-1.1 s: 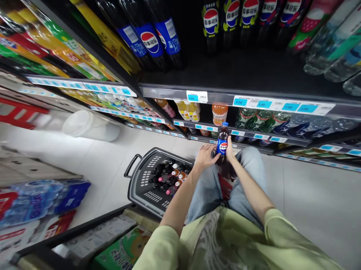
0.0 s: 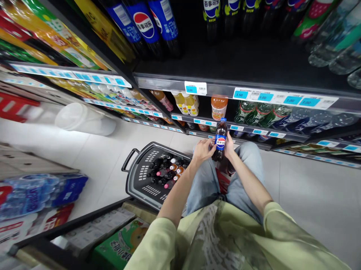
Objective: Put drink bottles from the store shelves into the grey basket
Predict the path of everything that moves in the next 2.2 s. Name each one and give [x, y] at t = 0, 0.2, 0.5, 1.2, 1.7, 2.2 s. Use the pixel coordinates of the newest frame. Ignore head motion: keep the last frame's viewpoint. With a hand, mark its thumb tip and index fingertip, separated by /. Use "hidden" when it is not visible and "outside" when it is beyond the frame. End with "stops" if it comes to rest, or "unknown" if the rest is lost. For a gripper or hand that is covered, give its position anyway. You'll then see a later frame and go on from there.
Pepsi bottle with blue cap and blue label: [221, 140] [222, 138] [226, 134] stops
left hand: [215, 145]/[215, 141] [216, 147]/[215, 141] [220, 154]/[215, 139] [221, 154]/[215, 138] [219, 155]/[215, 138] [218, 155]/[215, 138]
right hand: [227, 129]/[218, 134] [230, 128]/[221, 132] [236, 127]/[227, 128] [237, 126]/[227, 126] [237, 126]/[230, 127] [240, 125]/[232, 125]

